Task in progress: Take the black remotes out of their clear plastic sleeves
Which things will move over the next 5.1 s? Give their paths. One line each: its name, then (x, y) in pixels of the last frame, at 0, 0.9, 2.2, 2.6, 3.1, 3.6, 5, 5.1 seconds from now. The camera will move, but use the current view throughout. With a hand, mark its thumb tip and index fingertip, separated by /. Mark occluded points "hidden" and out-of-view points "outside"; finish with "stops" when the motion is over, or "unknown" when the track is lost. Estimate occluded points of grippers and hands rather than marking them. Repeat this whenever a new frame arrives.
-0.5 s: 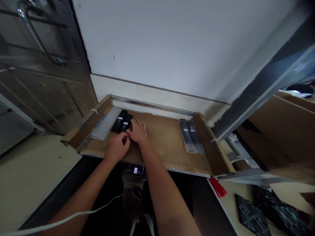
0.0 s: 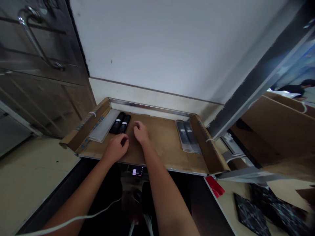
black remote with white label: (182, 133) (176, 130) (156, 133) (157, 133) (167, 130) (165, 131) (160, 139) (160, 139)
clear plastic sleeve: (183, 136) (177, 132) (157, 135) (158, 134) (168, 128) (163, 122) (149, 159) (150, 159)
left hand: (127, 141)/(128, 140) (155, 134)/(156, 136) (147, 129)/(150, 126) (147, 128)/(150, 127) (166, 115)/(170, 116) (155, 107)/(155, 105) (146, 120)/(140, 125) (142, 120)/(137, 124)
right hand: (136, 127)/(133, 122) (174, 134)/(179, 130) (158, 139)/(162, 136) (158, 139)/(163, 135) (164, 137)/(169, 130) (166, 139)/(166, 135) (149, 147)/(150, 154) (151, 150)/(154, 158)

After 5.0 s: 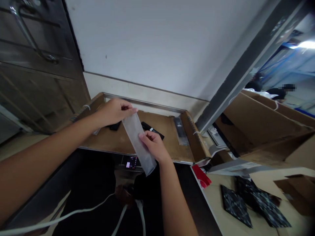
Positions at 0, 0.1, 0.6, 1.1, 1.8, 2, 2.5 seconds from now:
clear plastic sleeve: (138, 142) (139, 142) (138, 146) (136, 136) (137, 134) (134, 127) (90, 125)
left hand: (138, 111)/(132, 116) (134, 111)/(130, 116) (138, 118)/(128, 123) (131, 108)/(129, 115) (128, 107)/(126, 113) (115, 92)/(114, 93) (91, 170)/(92, 173)
right hand: (139, 135)/(141, 142) (141, 138)/(144, 146) (143, 142)/(144, 149) (150, 147)/(150, 153) (156, 145)/(154, 151) (147, 141)/(146, 146) (96, 122)/(95, 122)

